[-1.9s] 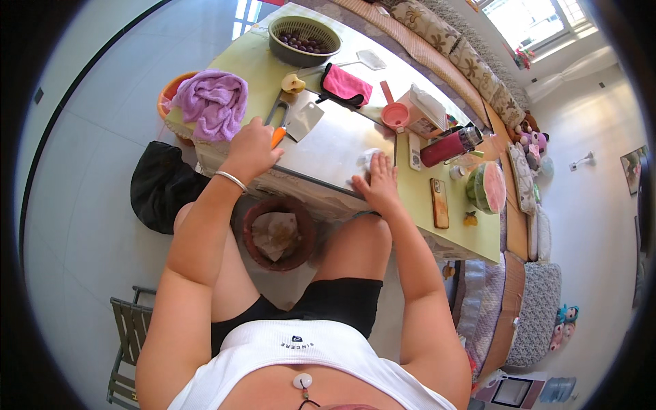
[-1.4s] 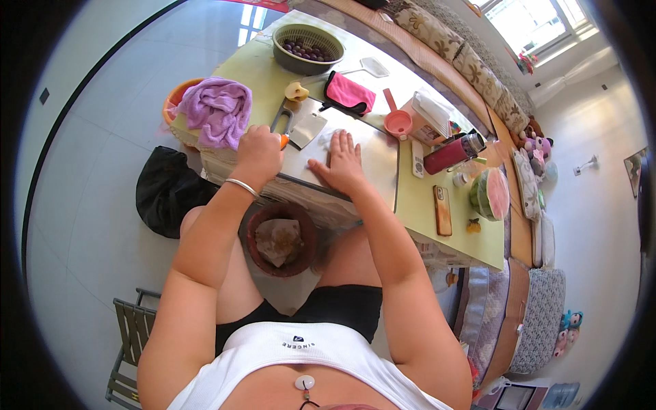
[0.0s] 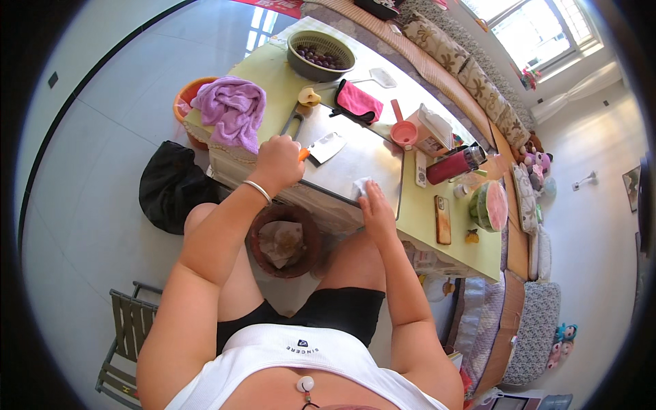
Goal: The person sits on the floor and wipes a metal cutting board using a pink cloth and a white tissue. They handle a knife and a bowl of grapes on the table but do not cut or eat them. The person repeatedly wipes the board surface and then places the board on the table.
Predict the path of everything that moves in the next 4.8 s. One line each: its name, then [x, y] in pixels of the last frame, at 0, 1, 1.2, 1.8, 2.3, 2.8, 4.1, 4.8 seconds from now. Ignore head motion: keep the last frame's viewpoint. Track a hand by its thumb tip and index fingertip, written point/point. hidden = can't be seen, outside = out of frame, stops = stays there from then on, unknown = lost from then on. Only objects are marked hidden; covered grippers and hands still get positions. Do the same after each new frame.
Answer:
small cleaver with orange handle: [316, 151] [328, 154] [342, 151] [317, 143] [326, 148] stops
white tissue: [361, 187] [377, 157] [323, 164] [374, 168] [386, 165] [337, 182] [330, 182] [379, 206]
left hand: [298, 161]/[292, 156] [314, 169]/[322, 162] [316, 173]/[322, 167] [312, 165]/[315, 153] [292, 145]/[283, 140] [286, 146]/[282, 144] [226, 186]/[220, 179] [243, 181]/[237, 181]
right hand: [358, 199]/[366, 179] [377, 165]/[383, 150] [327, 174]/[335, 149] [377, 174]/[382, 162] [373, 171]/[390, 161] [328, 214]/[344, 181] [329, 186]/[331, 188] [380, 208]/[381, 205]

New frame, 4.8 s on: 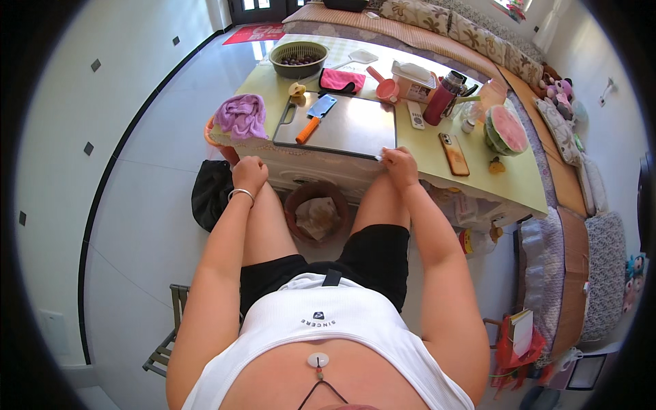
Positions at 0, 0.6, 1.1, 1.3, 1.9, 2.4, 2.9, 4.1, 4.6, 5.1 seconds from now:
white tissue: [382, 155] [409, 145] [386, 150] [358, 142] [291, 172] [390, 114] [419, 139] stops
partly eaten yellow fruit: [296, 90] [296, 90] [296, 90] [296, 90] [296, 90] [296, 90] [296, 90] [301, 161] [320, 229] [320, 229]
left hand: [263, 164]/[260, 166] [261, 165]/[258, 167] [261, 166]/[257, 168] [263, 167]/[260, 168] [256, 171]/[253, 174] [257, 174]/[253, 176] [268, 173]/[263, 175] [254, 171]/[250, 175] stops
right hand: [384, 156]/[384, 153] [423, 139]/[407, 132] [392, 142]/[386, 136] [359, 138]/[356, 132] [289, 164]/[287, 165] [392, 116]/[392, 113] [347, 115]/[348, 106] [301, 164]/[288, 148] [319, 203]/[319, 194] [310, 144]/[298, 164]

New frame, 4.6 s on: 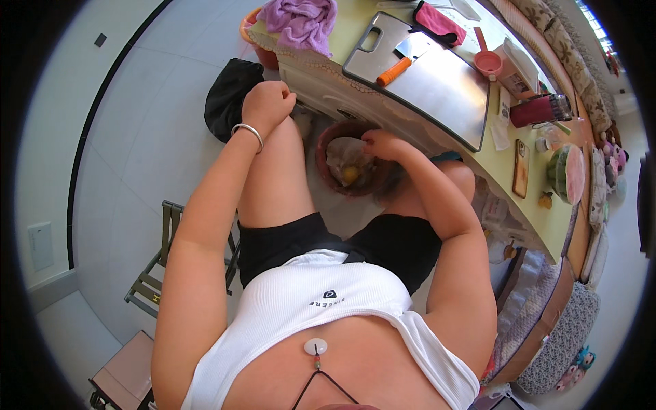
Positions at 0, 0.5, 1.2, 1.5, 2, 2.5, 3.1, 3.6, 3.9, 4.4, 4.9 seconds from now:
small cleaver with orange handle: [406, 60] [406, 60] [406, 60] [406, 60] [406, 60] [394, 100] [475, 159] [535, 233] [548, 259] [562, 254] [574, 221]
metal cutting board: [427, 79] [427, 79] [427, 79] [429, 76] [434, 89] [427, 115] [501, 190] [527, 249] [535, 274] [549, 270] [563, 238]
left hand: [292, 95]/[285, 98] [297, 95]/[289, 98] [314, 86]/[313, 83] [338, 62]/[339, 70] [339, 90]/[341, 84] [327, 132]/[332, 108] [381, 159]/[403, 132] [481, 191]/[482, 195] [437, 159]/[439, 160] [292, 55]/[296, 54] [230, 66]/[233, 63]
right hand: [362, 150]/[364, 138] [383, 85]/[359, 103] [401, 111]/[392, 116] [434, 128]/[426, 130] [481, 151]/[475, 148] [486, 164]/[478, 161] [506, 228]/[499, 217] [513, 300]/[510, 301] [509, 319]/[512, 310] [526, 293]/[527, 288] [544, 247]/[544, 248]

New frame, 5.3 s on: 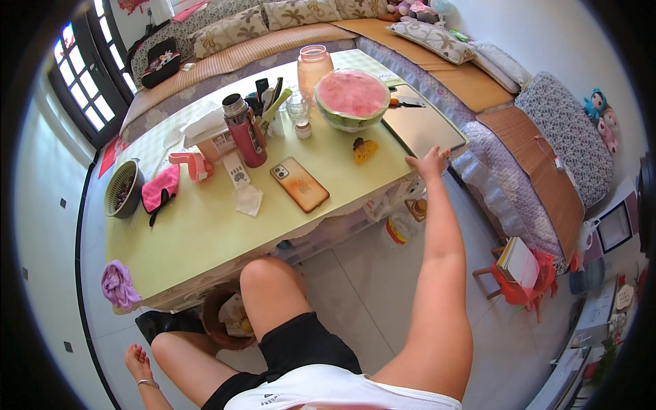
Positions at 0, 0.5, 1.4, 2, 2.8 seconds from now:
small cleaver with orange handle: [404, 104] [400, 93] [393, 98] [388, 102] [388, 102]
metal cutting board: [422, 124] [414, 113] [403, 123] stops
left hand: [132, 346]/[133, 343] [141, 344]/[145, 347] [160, 335]/[162, 338] [156, 338]/[160, 339] [158, 342]/[161, 343]
right hand: [407, 158]/[440, 146] [405, 143]/[434, 132] [410, 224]/[414, 210] [345, 241]/[345, 237] [259, 272]/[264, 257]

